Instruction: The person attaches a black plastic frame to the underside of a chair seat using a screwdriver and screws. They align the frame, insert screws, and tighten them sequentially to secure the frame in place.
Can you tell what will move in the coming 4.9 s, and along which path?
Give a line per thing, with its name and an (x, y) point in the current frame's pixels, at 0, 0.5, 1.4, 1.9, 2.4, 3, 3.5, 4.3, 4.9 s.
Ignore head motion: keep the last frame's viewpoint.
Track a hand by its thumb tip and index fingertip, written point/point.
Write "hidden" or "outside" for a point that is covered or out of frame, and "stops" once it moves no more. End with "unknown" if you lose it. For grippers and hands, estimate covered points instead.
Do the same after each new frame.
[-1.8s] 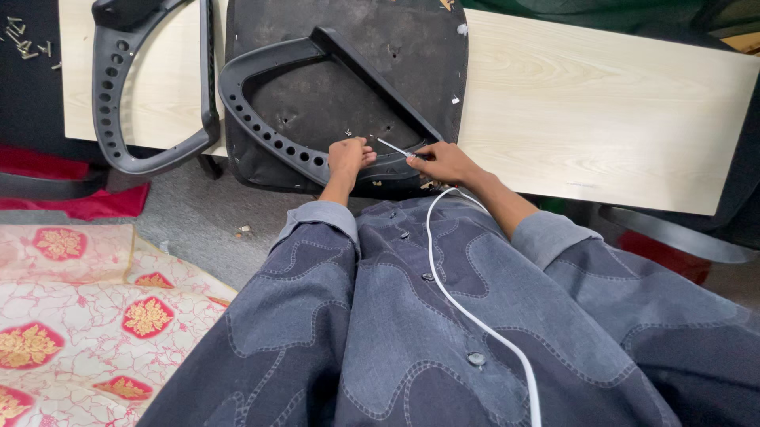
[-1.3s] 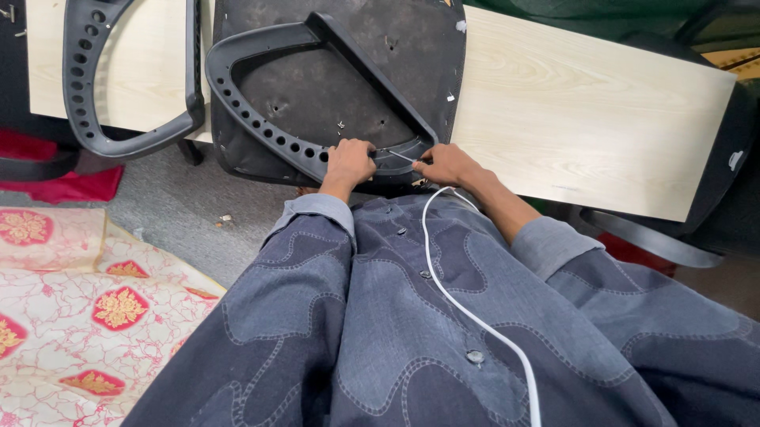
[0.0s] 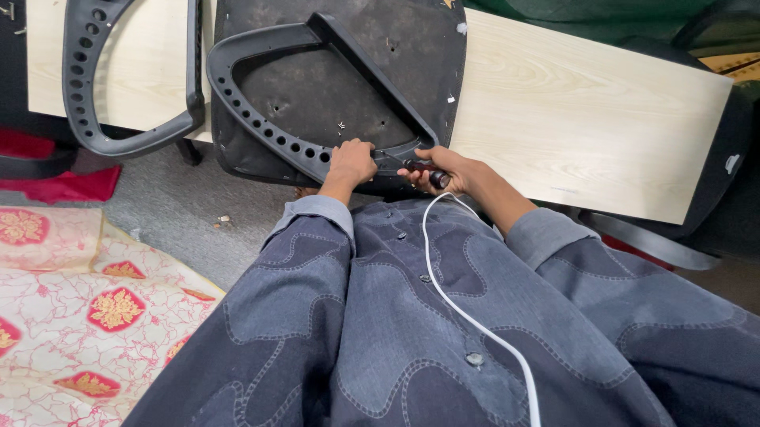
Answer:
black plastic armrest frame: (302, 149) (304, 152) (301, 162) (317, 166) (303, 159) (299, 153) stops
left hand: (369, 164)/(373, 147) (372, 167)/(366, 150) (370, 170)/(366, 162) (384, 171)/(383, 160) (385, 177)/(384, 165) (386, 167)/(385, 163) stops
right hand: (414, 152)/(402, 174) (423, 186)/(412, 150) (404, 184)/(416, 173) (428, 183)/(431, 176) (421, 184)/(433, 183) (423, 161)/(423, 177) (415, 165)/(422, 161) (419, 164)/(431, 176) (423, 168)/(426, 179)

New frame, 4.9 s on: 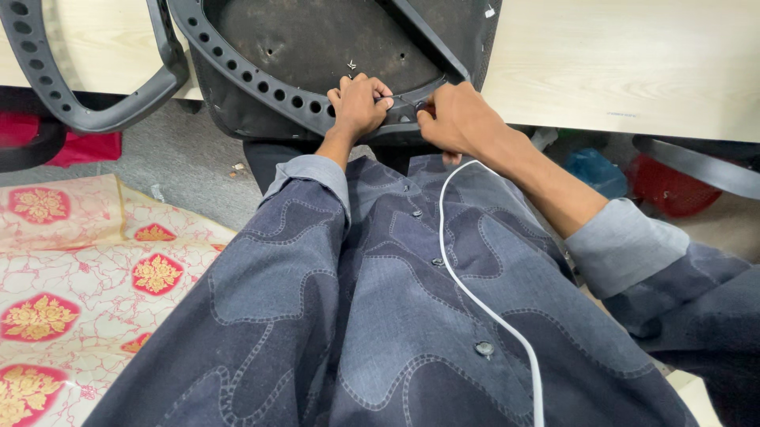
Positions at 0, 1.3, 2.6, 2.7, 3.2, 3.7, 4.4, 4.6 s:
red and black screwdriver: (422, 106) (415, 109) (423, 109) (420, 109) (425, 108) (405, 99) (410, 109) (416, 105)
right hand: (428, 114)/(433, 124) (415, 115)/(436, 131) (426, 130)/(432, 119) (420, 120)/(429, 120) (420, 130)/(439, 114) (409, 96)/(405, 107) (405, 101)/(414, 117) (408, 123)/(423, 95)

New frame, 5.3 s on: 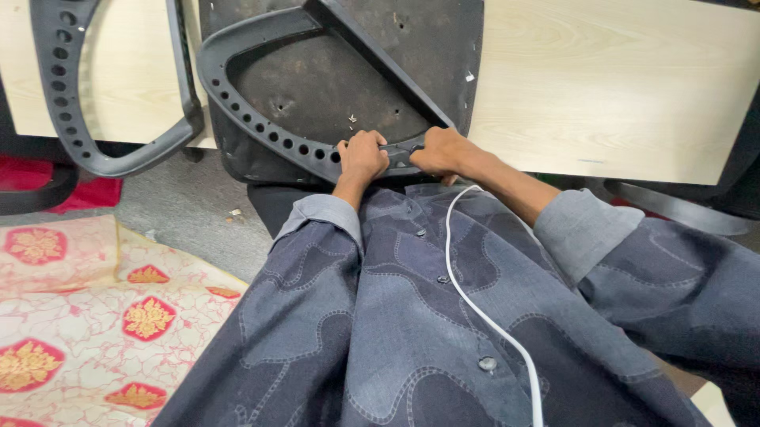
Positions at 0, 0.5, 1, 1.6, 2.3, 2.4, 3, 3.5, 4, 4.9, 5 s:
black plastic armrest frame: (296, 147) (288, 150) (297, 145) (305, 136) (311, 143) (310, 142) (344, 150) (344, 150) (342, 146) (322, 148) (322, 148)
red and black screwdriver: (416, 149) (413, 147) (416, 139) (445, 128) (447, 139) (448, 141) (452, 150) (448, 149) (453, 146) (452, 162) (451, 162)
left hand: (384, 154)/(382, 144) (377, 159)/(377, 145) (373, 167)/(368, 153) (366, 162)/(361, 147) (360, 173)/(371, 146) (363, 171)/(371, 146) (371, 172)/(346, 142) (365, 187)/(349, 137) (371, 165)/(358, 141) (375, 135)/(377, 133) (373, 135)/(373, 137)
right hand: (421, 157)/(438, 170) (420, 157)/(414, 141) (427, 144)/(429, 146) (440, 138)/(446, 129) (453, 123)/(467, 146) (456, 125)/(470, 149) (449, 142)/(463, 166) (452, 163)/(449, 145) (456, 160)/(463, 142) (447, 181)/(452, 158) (454, 180)/(458, 165)

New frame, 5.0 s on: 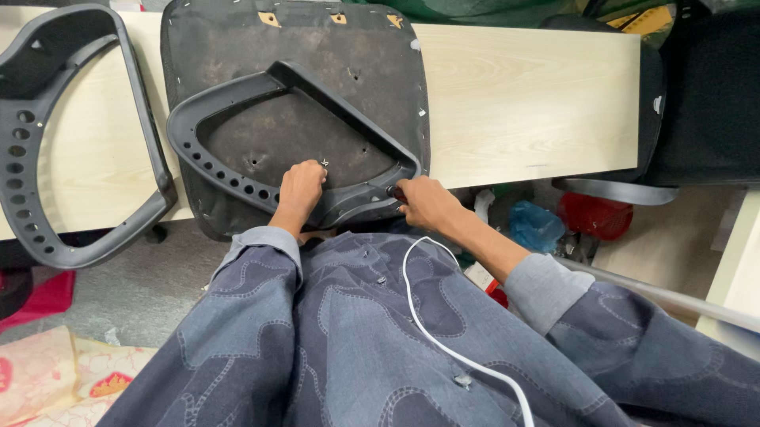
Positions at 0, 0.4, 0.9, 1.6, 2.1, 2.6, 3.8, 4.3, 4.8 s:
black plastic armrest frame: (271, 196) (271, 196) (298, 198) (301, 200) (304, 208) (305, 211) (337, 226) stops
red and black screwdriver: (397, 192) (390, 193) (400, 184) (404, 184) (402, 187) (400, 184) (396, 163) (392, 177) (392, 182)
small metal screw: hidden hidden hidden hidden hidden hidden (334, 178) (329, 173) (331, 160)
left hand: (320, 176)/(320, 177) (317, 173)/(316, 174) (294, 192)/(284, 178) (297, 193)/(286, 179) (296, 199)/(285, 187) (295, 202)/(288, 188) (331, 179)/(330, 180) (324, 171)/(329, 171) (323, 161)/(329, 156)
right hand: (403, 209)/(404, 194) (388, 203)/(406, 215) (405, 202)/(402, 182) (407, 199)/(404, 174) (400, 186)/(407, 196) (408, 192)/(401, 182) (395, 175)/(401, 157) (410, 193)/(401, 175) (414, 197)/(399, 181)

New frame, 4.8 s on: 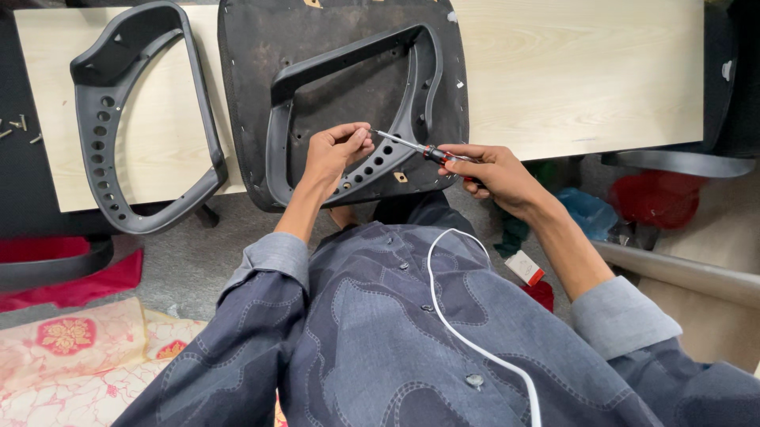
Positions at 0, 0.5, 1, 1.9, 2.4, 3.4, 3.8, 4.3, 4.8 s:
black plastic armrest frame: (363, 174) (363, 174) (363, 174) (358, 177) (359, 177) (418, 161) (410, 160) stops
red and black screwdriver: (430, 152) (429, 158) (425, 161) (428, 167) (411, 179) (442, 173) (414, 189) (385, 192) (383, 189)
small metal screw: (370, 130) (369, 139) (368, 137) (380, 152) (371, 177) (401, 166) hidden hidden hidden
left hand: (363, 132)/(369, 128) (361, 135)/(367, 132) (360, 138)/(362, 124) (338, 180)/(337, 167) (335, 201)/(333, 188) (402, 184)/(398, 173) (333, 182)/(326, 200) (343, 195)/(345, 203) (346, 197)/(333, 203)
right hand: (452, 166)/(438, 151) (443, 179)/(435, 157) (442, 175)/(432, 160) (438, 182)/(434, 167) (421, 190)/(420, 173) (450, 185)/(453, 169) (420, 199)/(418, 184) (386, 198)/(388, 185) (385, 197)/(388, 183)

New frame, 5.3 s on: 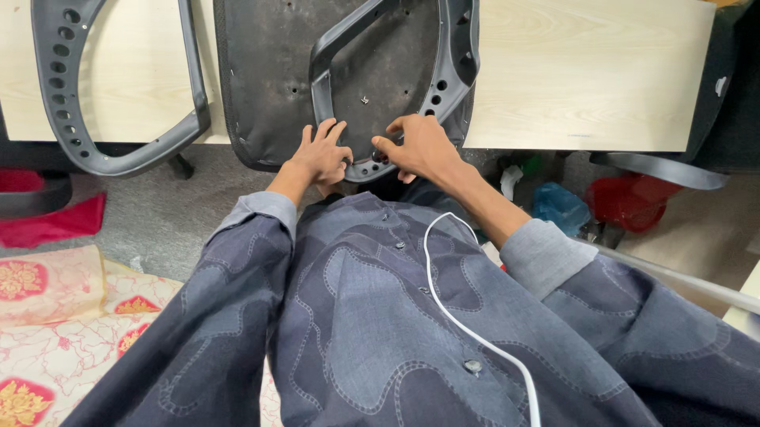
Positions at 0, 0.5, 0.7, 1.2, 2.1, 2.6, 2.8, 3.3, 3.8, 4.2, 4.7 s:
red and black screwdriver: (380, 153) (387, 140) (383, 148) (378, 151) (378, 152) (374, 144) (380, 140) (373, 147) (369, 146) (368, 136) (365, 139)
right hand: (379, 143)/(395, 134) (380, 147)/(391, 132) (376, 139)/(406, 145) (376, 153)/(389, 138) (372, 130)/(414, 155) (383, 155)/(382, 131) (366, 146)/(400, 136) (359, 145)/(392, 138) (369, 152)/(373, 138) (358, 148)/(369, 127) (356, 133)/(388, 128)

